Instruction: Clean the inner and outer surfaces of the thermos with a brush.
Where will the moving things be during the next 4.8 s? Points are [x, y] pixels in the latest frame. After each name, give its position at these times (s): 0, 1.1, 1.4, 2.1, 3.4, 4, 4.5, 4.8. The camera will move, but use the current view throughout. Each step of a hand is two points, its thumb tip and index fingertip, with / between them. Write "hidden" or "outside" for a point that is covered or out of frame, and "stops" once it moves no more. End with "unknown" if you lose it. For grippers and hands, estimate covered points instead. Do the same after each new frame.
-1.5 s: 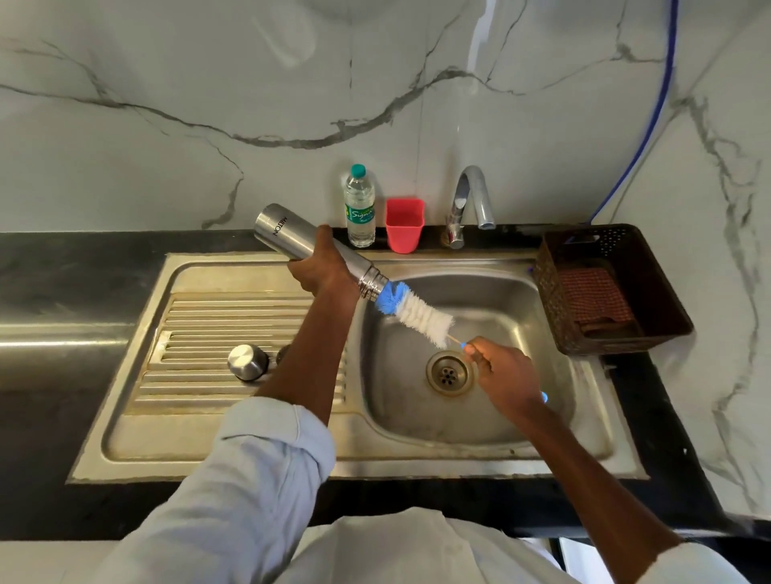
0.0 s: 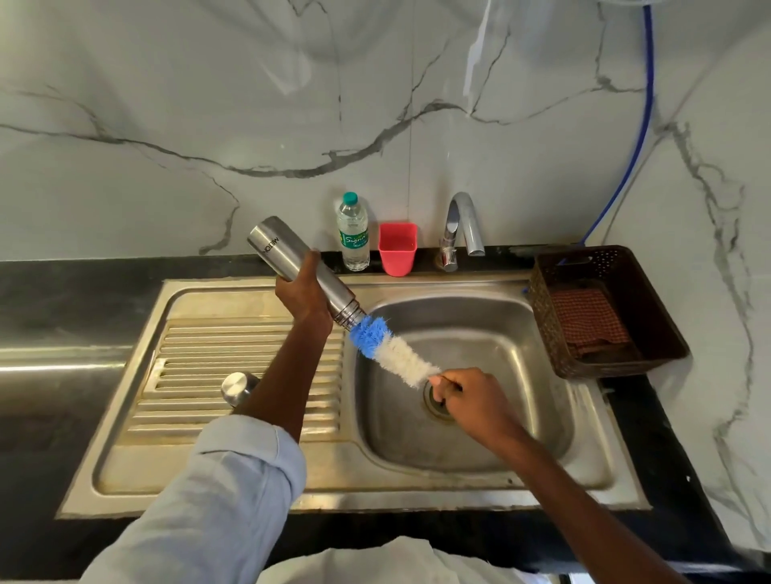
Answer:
stainless steel thermos: [307, 272] [341, 312] [338, 312] [352, 332] [336, 318] [338, 321] [334, 317] [339, 338]
blue and white bottle brush: [410, 364] [428, 338] [399, 334] [392, 343] [392, 351] [411, 375] [398, 370] [401, 334]
left hand: [323, 255]/[305, 265] [372, 320]/[341, 295] [346, 297]/[330, 287] [344, 306]/[344, 300] [337, 313]/[331, 301] [330, 299]/[325, 294] [323, 311]/[353, 323] [342, 313]/[358, 326]
right hand: [436, 376]/[443, 400] [456, 372]/[446, 339] [428, 370]/[420, 332] [418, 376]/[411, 339] [413, 385]/[406, 348] [430, 398]/[422, 368] [411, 385]/[410, 353] [415, 347]/[417, 340]

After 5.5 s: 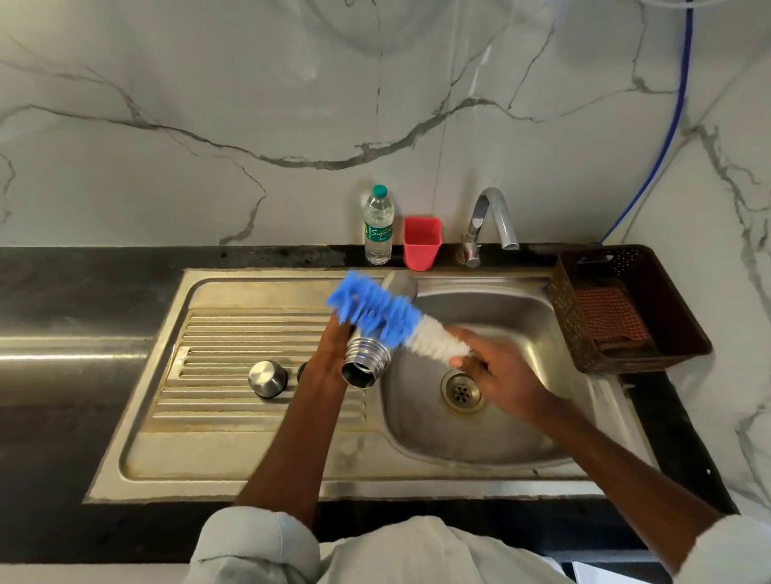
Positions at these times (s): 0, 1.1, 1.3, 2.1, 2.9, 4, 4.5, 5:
stainless steel thermos: [377, 332] [384, 330] [397, 335] [397, 326] [396, 336] [406, 331] [403, 327] [362, 313]
blue and white bottle brush: [437, 342] [450, 330] [474, 302] [472, 320] [456, 354] [473, 331] [472, 312] [471, 350]
left hand: [381, 312]/[383, 317] [379, 301]/[398, 313] [391, 302]/[410, 318] [400, 293]/[424, 303] [383, 310]/[401, 305] [409, 307]/[420, 322] [396, 307]/[418, 318] [372, 290]/[346, 298]
right hand: [451, 357]/[445, 323] [465, 342]/[462, 315] [481, 314]/[484, 292] [482, 341]/[483, 316] [479, 374]/[467, 339] [484, 352]/[484, 324] [480, 332]/[481, 311] [481, 373]/[477, 325]

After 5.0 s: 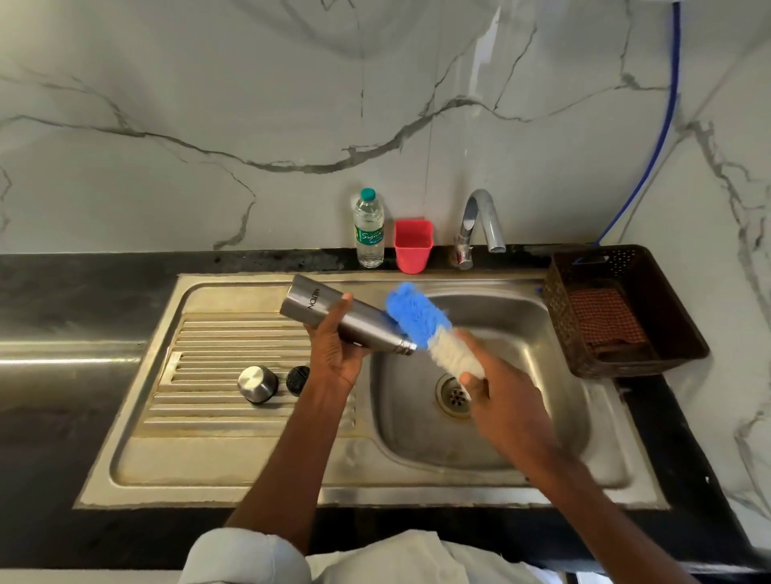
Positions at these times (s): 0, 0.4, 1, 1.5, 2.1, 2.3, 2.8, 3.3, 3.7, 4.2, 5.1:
stainless steel thermos: [348, 318] [345, 306] [361, 305] [346, 296] [362, 305] [357, 306] [365, 312] [353, 310] [348, 299] [367, 316] [368, 310]
blue and white bottle brush: [455, 355] [437, 339] [454, 338] [455, 345] [433, 348] [435, 346] [447, 318] [450, 349] [491, 340] [496, 317] [455, 351]
left hand: [355, 295]/[334, 302] [350, 288]/[332, 294] [371, 308]/[364, 280] [341, 286]/[347, 271] [374, 308]/[348, 288] [381, 319]/[356, 290] [378, 293]/[356, 306] [364, 299]/[341, 303] [362, 297]/[341, 284] [369, 317]/[357, 294] [374, 304]/[360, 307]
right hand: [465, 379]/[462, 330] [452, 366]/[440, 320] [473, 343]/[451, 317] [475, 350]/[459, 334] [443, 374]/[444, 364] [443, 366]/[448, 359] [456, 348]/[455, 305] [470, 381]/[452, 336] [509, 348]/[492, 308] [499, 314]/[492, 291] [465, 354]/[470, 371]

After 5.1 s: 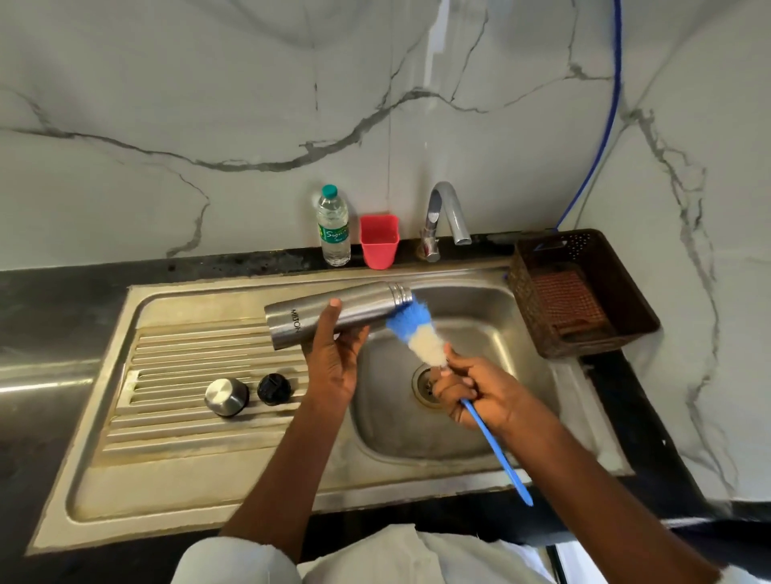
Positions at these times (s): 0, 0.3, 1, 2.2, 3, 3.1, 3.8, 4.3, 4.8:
stainless steel thermos: [339, 312] [340, 307] [344, 321] [333, 328] [371, 327] [368, 330] [388, 337] [379, 316] [356, 323]
blue and white bottle brush: [429, 347] [426, 340] [436, 323] [421, 352] [442, 303] [458, 308] [453, 299] [436, 335] [442, 374]
left hand: [344, 305]/[330, 309] [368, 313]/[341, 296] [348, 308]/[330, 315] [366, 331]/[328, 313] [403, 336]/[370, 292] [400, 336]/[367, 294] [422, 350]/[391, 297] [380, 307]/[370, 289] [350, 295]/[336, 292]
right hand: [439, 349]/[445, 365] [428, 346]/[434, 353] [439, 326]/[442, 309] [426, 355]/[433, 367] [442, 316]/[444, 284] [455, 314]/[454, 281] [454, 307]/[449, 277] [434, 335]/[433, 325] [437, 380]/[438, 359]

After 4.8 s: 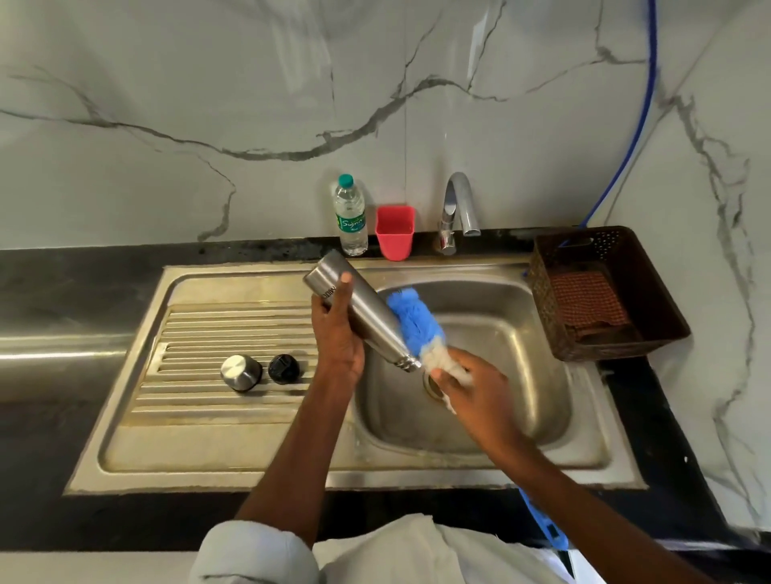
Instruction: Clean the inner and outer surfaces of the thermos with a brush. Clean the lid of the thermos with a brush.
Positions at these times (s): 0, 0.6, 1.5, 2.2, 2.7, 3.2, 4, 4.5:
stainless steel thermos: [361, 309] [306, 313] [137, 330] [148, 323] stops
blue and white bottle brush: [442, 365] [406, 367] [261, 344] [236, 360] [269, 361] [310, 360] [395, 347] [436, 321]
steel thermos lid: [241, 372] [241, 372] [241, 372] [241, 372] [241, 372] [242, 369] [333, 295] [376, 260]
left hand: [353, 280]/[343, 278] [266, 310]/[285, 314] [133, 324]/[76, 296] [147, 322]/[90, 284] [140, 315]/[58, 302] [244, 379]/[232, 363] [331, 288]/[335, 287] [367, 255]/[376, 250]
right hand: [435, 370]/[440, 350] [404, 364]/[402, 361] [252, 343]/[264, 329] [229, 361]/[243, 343] [260, 362]/[274, 346] [294, 387]/[316, 350] [399, 369]/[402, 334] [440, 317]/[434, 315]

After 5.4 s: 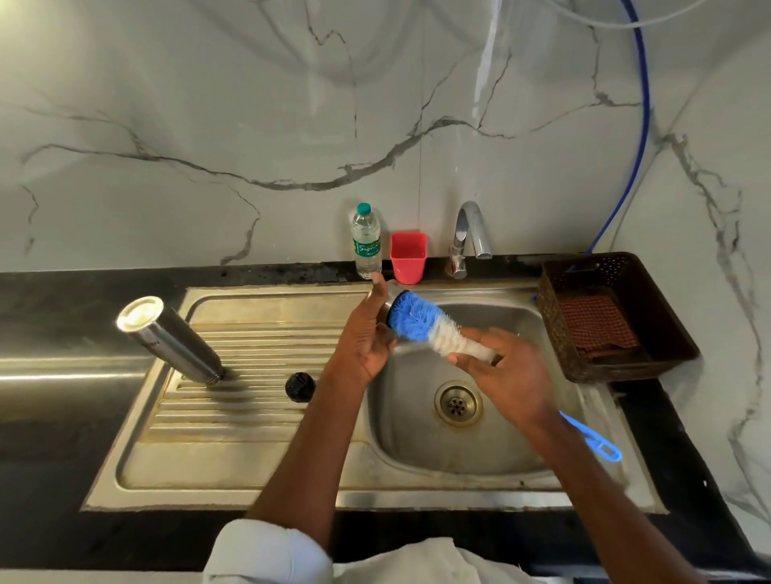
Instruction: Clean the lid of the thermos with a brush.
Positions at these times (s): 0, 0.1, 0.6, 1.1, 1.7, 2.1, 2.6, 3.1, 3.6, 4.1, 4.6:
blue and white bottle brush: [455, 341] [459, 345] [475, 355] [490, 351] [509, 343] [508, 341] [479, 334] [444, 351] [490, 357] [471, 354] [459, 351]
steel thermos lid: [393, 303] [395, 307] [408, 305] [422, 315] [435, 300] [438, 302] [412, 307] [384, 303] [377, 317] [395, 332] [404, 330]
left hand: [390, 281]/[400, 299] [399, 287]/[401, 298] [402, 311]/[407, 311] [408, 295]/[419, 323] [428, 310]/[432, 309] [432, 304]/[439, 308] [407, 290]/[416, 307] [378, 293]/[384, 302] [391, 323]/[377, 296] [389, 322]/[396, 333] [386, 301]/[421, 309]
right hand: [453, 356]/[460, 331] [458, 359]/[465, 334] [468, 371]/[478, 342] [487, 373]/[488, 340] [502, 361]/[507, 330] [503, 357]/[507, 327] [477, 345]/[478, 323] [442, 352]/[441, 347] [478, 368]/[490, 347] [460, 368]/[472, 344] [455, 369]/[462, 332]

